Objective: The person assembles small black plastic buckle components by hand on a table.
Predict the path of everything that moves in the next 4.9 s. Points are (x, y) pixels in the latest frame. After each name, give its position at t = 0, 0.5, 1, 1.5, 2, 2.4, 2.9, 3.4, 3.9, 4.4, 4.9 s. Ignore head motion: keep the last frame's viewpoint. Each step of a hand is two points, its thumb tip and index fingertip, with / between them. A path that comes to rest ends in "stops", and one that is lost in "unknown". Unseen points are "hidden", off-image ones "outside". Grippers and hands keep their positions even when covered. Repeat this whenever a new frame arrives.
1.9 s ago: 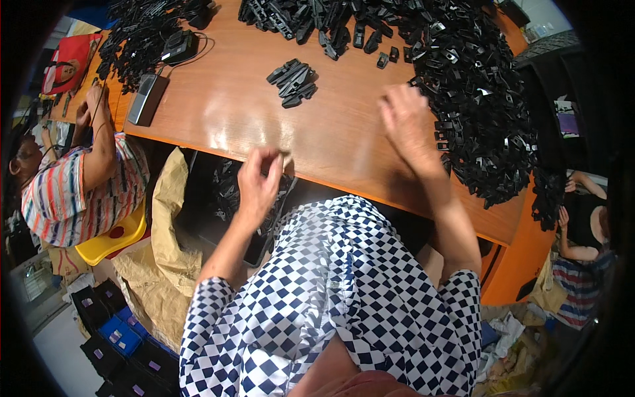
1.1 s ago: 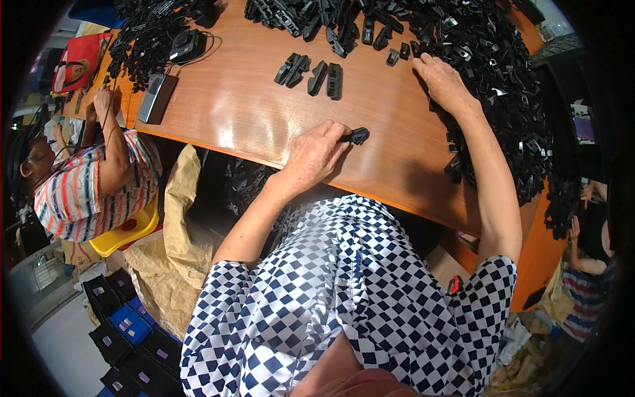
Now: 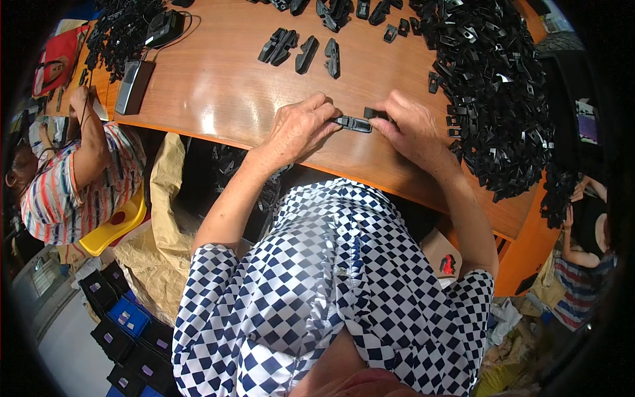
long black plastic buckle body: (332, 59) (332, 59) (338, 66) (343, 74) (348, 83) (351, 90) stops
long black plastic buckle body: (307, 55) (307, 55) (307, 55) (307, 55) (307, 55) (307, 55) (307, 55) (322, 47) (351, 65) (355, 68) (349, 64)
small black buckle clip: (374, 113) (357, 126) hidden hidden hidden hidden hidden hidden hidden hidden hidden
small black buckle clip: (434, 82) (434, 82) (411, 89) (390, 96) (399, 94) (370, 93) (358, 93) hidden hidden hidden hidden
small black buckle clip: (390, 34) (390, 34) (390, 34) (390, 34) (390, 34) (390, 34) (390, 34) (388, 45) (387, 56) (390, 55) (363, 69)
left hand: (336, 127)/(335, 116) (339, 129)/(337, 121) (326, 68)/(342, 59) (346, 99)/(362, 85) (333, 89)/(335, 73) (342, 99)/(344, 87) (343, 101)/(345, 91) (324, 58)/(318, 55) (339, 71)/(338, 57) (345, 75)/(342, 63) (351, 79)/(347, 70)
right hand: (377, 123)/(380, 113) (360, 137)/(369, 128) (427, 87)/(427, 79) (396, 94)/(391, 90) (396, 99)/(401, 90) (383, 104)/(390, 100) (367, 102)/(377, 100) (384, 34)/(394, 31) (392, 56)/(395, 53) (388, 65)/(396, 59) (371, 83)/(380, 76)

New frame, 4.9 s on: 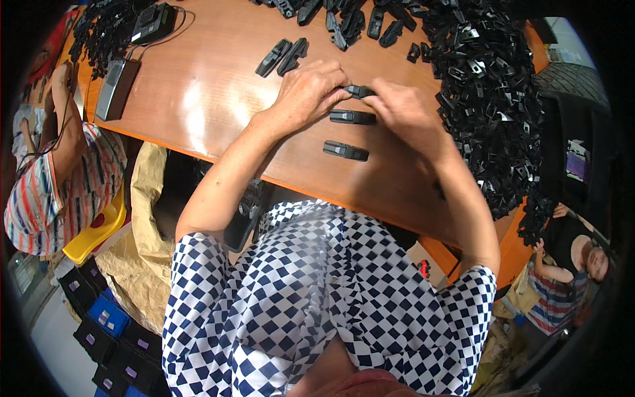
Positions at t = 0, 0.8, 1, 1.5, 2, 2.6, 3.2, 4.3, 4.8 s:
long black plastic buckle body: (357, 91) (364, 117) stops
long black plastic buckle body: (292, 57) (320, 53) (358, 64) (369, 71) (373, 74) (373, 75) (368, 103) stops
long black plastic buckle body: (273, 58) (273, 58) (273, 58) (273, 58) (273, 58) (273, 58) (281, 48) (379, 85) (370, 82)
small black buckle clip: (414, 53) (398, 41) (398, 64) (402, 75) (408, 76) (382, 77) hidden hidden hidden
small black buckle clip: hidden hidden hidden hidden hidden hidden hidden (400, 86) (375, 84)
left hand: (348, 95)/(345, 85) (312, 59)/(305, 46) (344, 64)/(341, 53) (356, 58)/(351, 52) (367, 78)/(362, 64) (367, 78)/(364, 70) (278, 52)/(271, 43) (362, 80)/(360, 71) (359, 86)/(358, 77)
right hand: (368, 101)/(378, 95) (393, 42)/(397, 33) (389, 65)/(392, 53) (403, 83)/(408, 73) (407, 81)/(419, 79) (381, 85)/(392, 80) (421, 51)/(420, 43) (402, 88)/(411, 87) (375, 93)/(384, 88)

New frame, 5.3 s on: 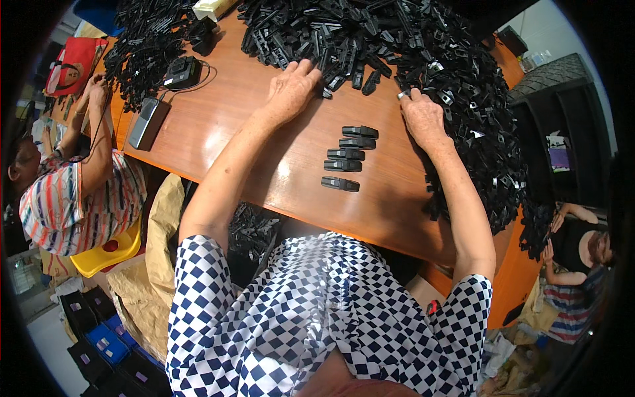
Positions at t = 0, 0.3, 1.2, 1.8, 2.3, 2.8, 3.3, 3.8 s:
long black plastic buckle body: (321, 91) (350, 112) (350, 112) (350, 112) (355, 115) (355, 116) hidden hidden
small black buckle clip: (403, 95) (397, 97) (379, 103) (386, 111) (374, 120) hidden hidden hidden
left hand: (312, 86)/(317, 75) (341, 112)/(340, 103) (377, 97)/(374, 97) (337, 118)/(333, 108) (346, 120)/(344, 113) (346, 190)/(344, 192) (317, 227)/(319, 212) (350, 143)/(357, 126)
right hand: (410, 109)/(410, 101) (403, 105)/(398, 98) (391, 109)/(380, 97) (387, 115)/(393, 107) (377, 125)/(384, 119) (367, 121)/(374, 113) (280, 173)/(282, 150) (372, 130)/(373, 124)

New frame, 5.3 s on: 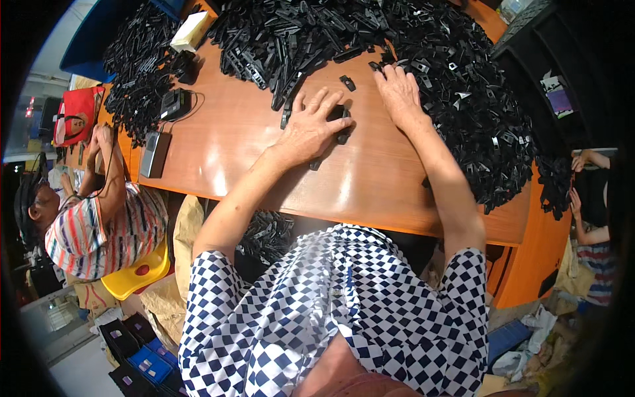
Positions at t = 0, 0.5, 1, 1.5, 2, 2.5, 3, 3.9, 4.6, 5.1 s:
long black plastic buckle body: (316, 162) (316, 143) (306, 152) (342, 176) (338, 177) (339, 177) (344, 185) stops
long black plastic buckle body: hidden (315, 125) (315, 125) (315, 125) (315, 125) (315, 125) (315, 125) (327, 162) (340, 158) (336, 159)
small black buckle clip: hidden (386, 141) (384, 162) (378, 161) (356, 177) (361, 180) hidden hidden hidden hidden
small black buckle clip: hidden (336, 136) (336, 136) (336, 136) (336, 136) (336, 136) (336, 136) (343, 127) (355, 157) (347, 156)
left hand: (332, 130)/(351, 122) (343, 173)/(344, 159) (308, 162)/(305, 147) (337, 182)/(340, 168) (334, 182)/(331, 172) (333, 183)/(331, 173) (324, 157)/(320, 145) (318, 162)/(329, 153) (333, 162)/(333, 148) (335, 164)/(333, 153)
right hand: (386, 87)/(380, 77) (379, 130)/(384, 129) (386, 153)/(395, 151) (380, 170)/(383, 161) (363, 183)/(364, 177) (369, 188)/(373, 181) (340, 153)/(356, 148) (349, 129)/(350, 120) (359, 164)/(365, 155) (350, 164)/(359, 158)

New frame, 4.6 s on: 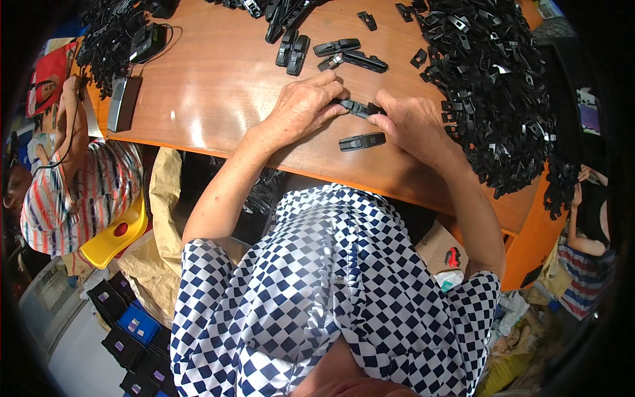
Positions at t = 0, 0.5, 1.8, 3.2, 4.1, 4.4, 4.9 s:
long black plastic buckle body: (354, 107) (350, 108) (349, 106) (342, 128) stops
long black plastic buckle body: (365, 62) (365, 62) (365, 62) (365, 87) (365, 95) (364, 90) (356, 95)
small black buckle clip: hidden hidden hidden (407, 108) (381, 105) (372, 93) hidden
small black buckle clip: hidden hidden hidden (420, 60) (420, 60) (420, 60) (397, 59)
left hand: (341, 111)/(343, 95) (345, 114)/(343, 101) (346, 110)/(344, 97) (345, 86)/(344, 72) (351, 98)/(350, 84) (348, 91)/(347, 79) (317, 48)/(336, 42)
right hand: (373, 118)/(381, 108) (364, 116)/(376, 111) (366, 108)/(369, 100) (404, 116)/(412, 109) (380, 111)/(393, 108) (366, 101)/(380, 99) (413, 52)/(407, 43)

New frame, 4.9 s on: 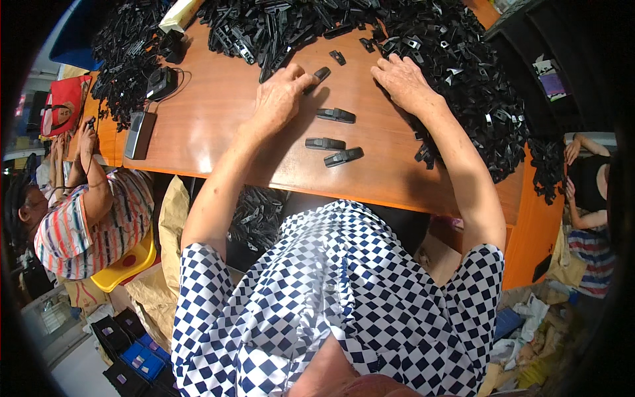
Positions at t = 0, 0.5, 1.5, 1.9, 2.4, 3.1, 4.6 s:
long black plastic buckle body: (316, 79) (324, 98) (314, 100) (308, 99) (297, 98) (307, 96) (307, 96)
long black plastic buckle body: hidden hidden hidden hidden hidden (282, 90) (325, 79)
small black buckle clip: (364, 88) (347, 92) (360, 84) (342, 106) (325, 105) hidden hidden
small black buckle clip: (337, 58) (337, 58) (337, 58) (337, 58) (337, 58) (339, 71) (331, 77)
left hand: (301, 89)/(316, 82) (317, 107)/(323, 92) (319, 114)/(319, 103) (320, 118)/(319, 107) (319, 116)/(318, 106) (289, 107)/(286, 95) (327, 86)/(328, 74)
right hand: (383, 80)/(377, 73) (354, 95)/(350, 86) (360, 96)/(371, 88) (355, 117)/(360, 109) (335, 116)/(345, 110) (345, 66)/(342, 60) (336, 84)/(339, 75)

